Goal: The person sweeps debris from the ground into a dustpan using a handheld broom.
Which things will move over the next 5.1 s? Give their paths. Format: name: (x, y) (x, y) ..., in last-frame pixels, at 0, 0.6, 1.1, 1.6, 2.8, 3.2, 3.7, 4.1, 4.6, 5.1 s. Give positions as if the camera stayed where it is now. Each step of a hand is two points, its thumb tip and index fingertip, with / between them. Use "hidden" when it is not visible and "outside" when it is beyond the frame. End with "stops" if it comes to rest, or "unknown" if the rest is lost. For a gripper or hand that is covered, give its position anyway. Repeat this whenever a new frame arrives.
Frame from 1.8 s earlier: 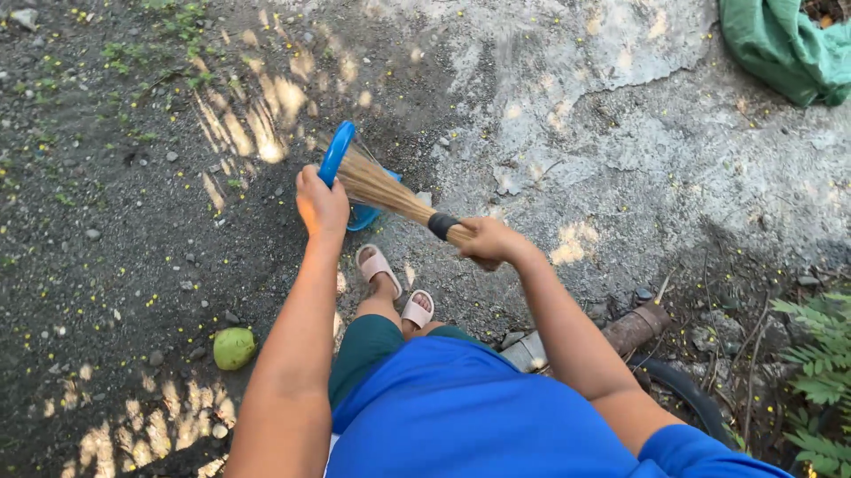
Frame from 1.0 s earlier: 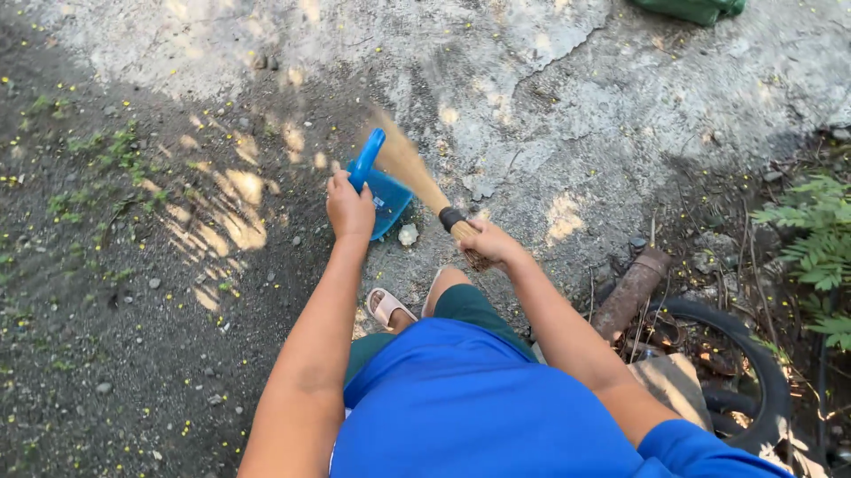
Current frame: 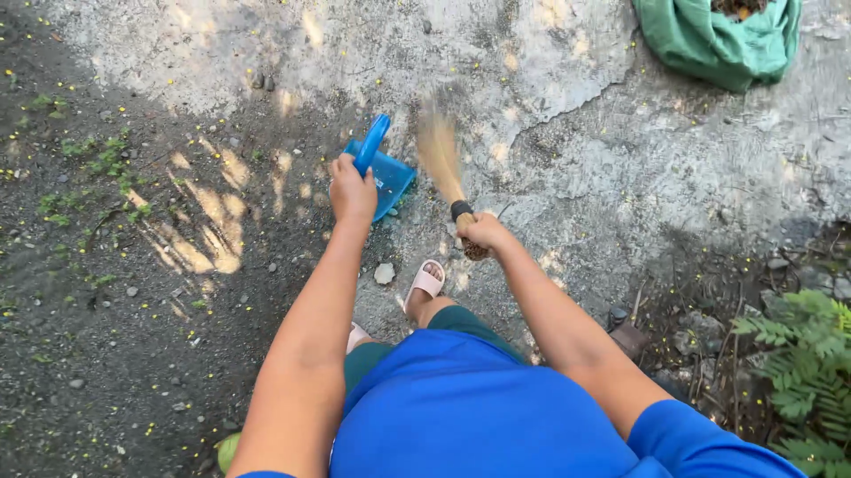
blue long-handled dustpan: (383, 174) (381, 123) (336, 84) (318, 72) (460, 12) outside outside outside outside outside
handheld stick broom: (447, 177) (436, 106) (410, 50) (370, 29) (504, 45) (560, 0) (543, 44) outside outside outside
left hand: (368, 170)/(351, 160) (357, 110)/(337, 100) (315, 50)/(294, 42) (296, 43)/(275, 39) outside outside outside outside outside outside
right hand: (459, 233)/(464, 227) (463, 175)/(460, 162) (426, 109)/(430, 102) (440, 54)/(436, 52) (532, 87)/(531, 91) (584, 70)/(583, 66) (592, 84)/(587, 90) (557, 24)/(548, 24) outside (394, 3)/(402, 6)

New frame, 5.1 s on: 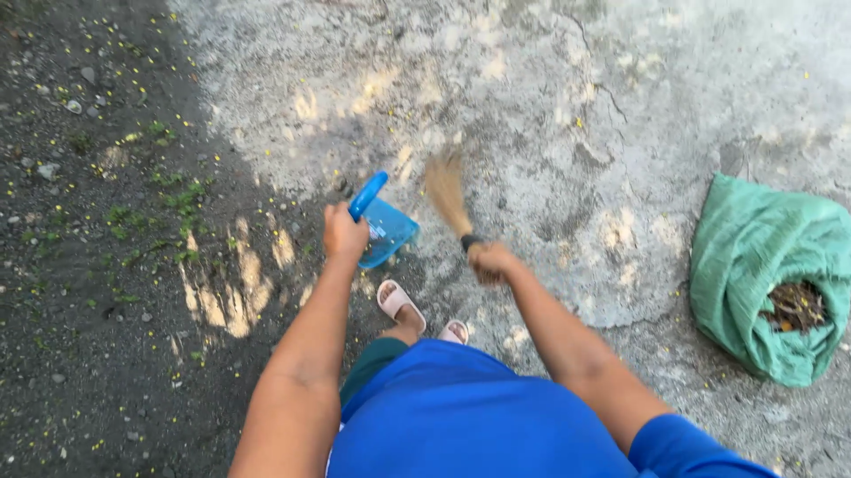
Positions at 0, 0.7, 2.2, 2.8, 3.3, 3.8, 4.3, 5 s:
blue long-handled dustpan: (380, 223) (356, 211) (361, 117) (362, 114) (345, 121) (275, 154) (238, 182) (205, 223)
handheld stick broom: (456, 212) (435, 168) (424, 89) (421, 43) (386, 70) (343, 84) (297, 164) (239, 187)
left hand: (360, 215)/(351, 209) (338, 203)/(327, 194) (337, 112)/(320, 106) (337, 108)/(321, 103) (313, 122)/(300, 120) (237, 167)/(228, 171) (232, 179)/(220, 180) (179, 225)/(165, 231)
right hand: (471, 261)/(477, 259) (447, 215)/(454, 218) (452, 123)/(456, 119) (452, 83)/(457, 81) (449, 68)/(444, 75) (377, 113)/(384, 103) (335, 147)/(344, 149) (281, 151)/(283, 152)

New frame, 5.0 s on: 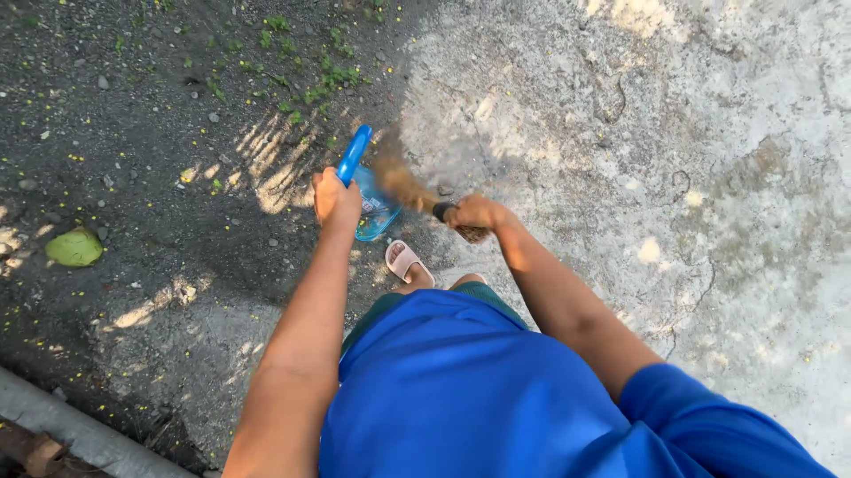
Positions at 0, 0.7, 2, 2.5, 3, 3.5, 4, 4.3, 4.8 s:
blue long-handled dustpan: (370, 199) (384, 182) (472, 34) (438, 18) outside outside outside outside outside
handheld stick broom: (418, 197) (432, 184) (535, 10) outside outside outside outside outside outside
left hand: (352, 182)/(339, 175) (367, 153)/(356, 148) (454, 40)/(437, 34) (415, 6)/(398, 0) outside outside outside outside outside
right hand: (476, 214)/(474, 210) (480, 200)/(477, 192) (583, 61)/(574, 56) (520, 19)/(521, 19) outside/(520, 2) outside outside outside outside

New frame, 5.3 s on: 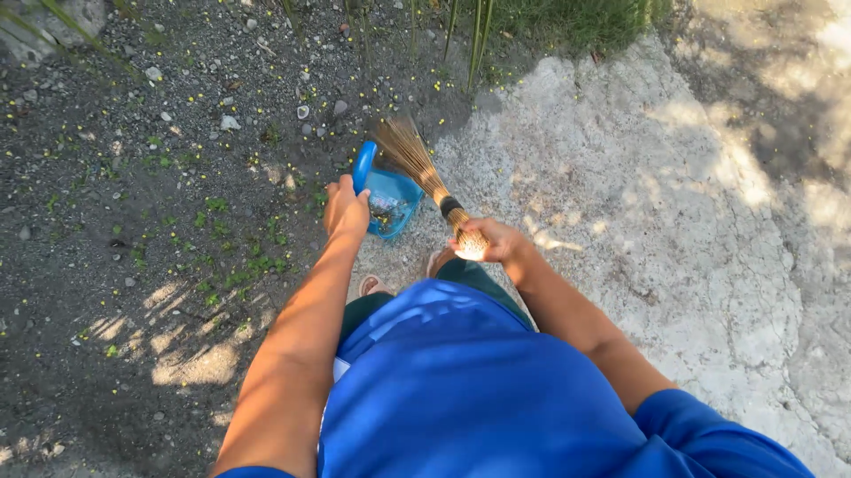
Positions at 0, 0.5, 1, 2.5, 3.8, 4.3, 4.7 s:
blue long-handled dustpan: (383, 198) (407, 155) (396, 155) (351, 166) (445, 41) (483, 50) (494, 55)
handheld stick broom: (427, 178) (471, 111) (444, 146) (388, 167) (499, 30) (517, 66) (517, 88)
left hand: (367, 191)/(350, 183) (390, 150)/(372, 141) (384, 142)/(366, 134) (337, 150)/(315, 143) (436, 50)/(420, 36) (475, 51)/(464, 37) (496, 47)/(486, 31)
right hand: (463, 227)/(458, 228) (491, 164)/(491, 155) (493, 160)/(492, 158) (434, 168)/(432, 167) (527, 71)/(524, 71) (522, 110)/(523, 112) (547, 115)/(543, 117)

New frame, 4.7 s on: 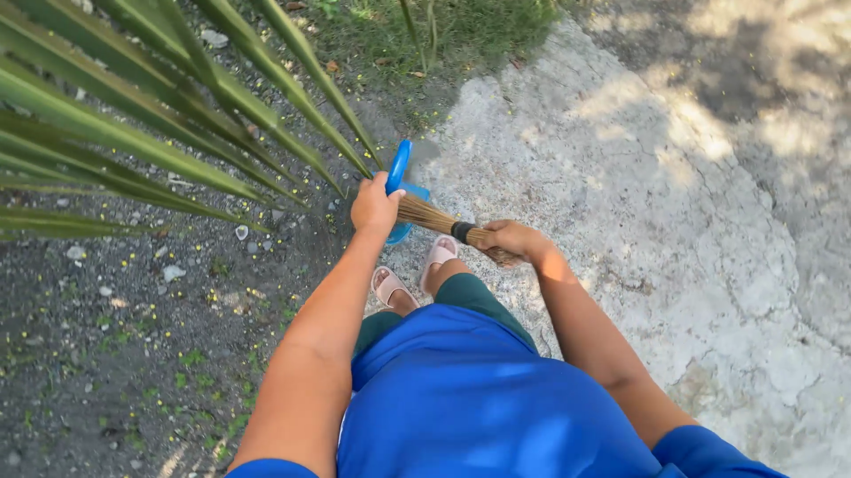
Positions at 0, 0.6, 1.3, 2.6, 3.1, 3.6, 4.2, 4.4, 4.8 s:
blue long-handled dustpan: (403, 199) (472, 153) (477, 119) (416, 143) (432, 152) (504, 121) (531, 109) (543, 116) (549, 151)
handheld stick broom: (439, 220) (521, 144) (521, 81) (466, 101) (479, 138) (568, 71) (594, 94) (601, 67) (572, 120)
left hand: (402, 193)/(385, 177) (465, 156)/(449, 143) (466, 111)/(446, 100) (403, 125)/(383, 113) (425, 139)/(406, 132) (494, 114)/(474, 107) (518, 95)/(502, 89) (528, 109)/(509, 105) (535, 147)/(515, 149)
right hand: (479, 246)/(476, 237) (546, 193)/(543, 188) (538, 123)/(539, 121) (522, 120)/(516, 117) (541, 146)/(525, 134) (589, 110)/(589, 105) (658, 96)/(642, 94) (639, 93)/(631, 89) (607, 145)/(605, 143)

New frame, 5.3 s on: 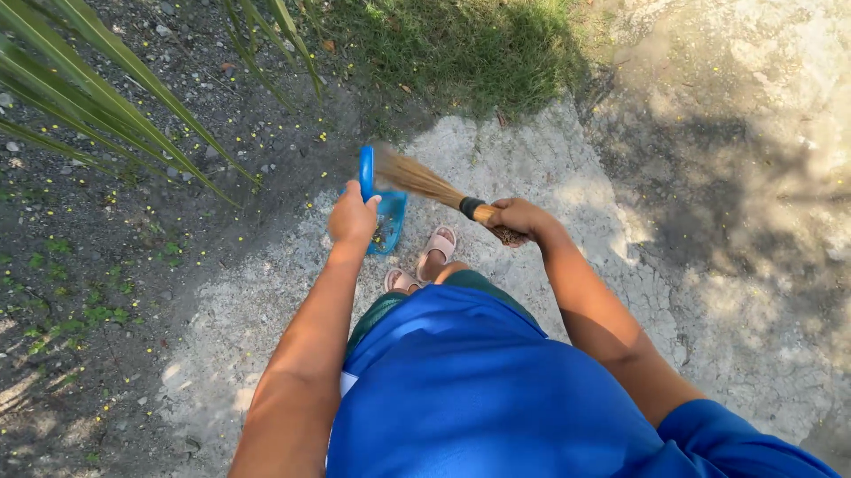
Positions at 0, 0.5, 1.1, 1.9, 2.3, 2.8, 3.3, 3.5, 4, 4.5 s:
blue long-handled dustpan: (383, 214) (438, 192) (519, 137) (576, 126) (569, 118) (544, 102) (518, 96) (502, 97) (479, 106) (463, 94)
handheld stick broom: (440, 191) (534, 160) (564, 163) (620, 175) (644, 128) (578, 130) (580, 97) (545, 117) (536, 110) (529, 71)
left hand: (380, 199)/(359, 192) (427, 180)/(410, 165) (517, 121)/(508, 106) (570, 112)/(565, 94) (554, 102)/(551, 81) (528, 87)/(527, 64) (502, 82)/(499, 60) (482, 78)/(478, 56) (468, 84)/(462, 65) (439, 69)/(429, 47)
right hand: (485, 225)/(483, 219) (537, 204)/(542, 202) (606, 197)/(601, 197) (640, 206)/(637, 207) (685, 165)/(678, 163) (605, 168)/(604, 162) (594, 142)/(599, 138) (575, 151)/(577, 143) (560, 151)/(565, 144) (565, 114)/(567, 102)

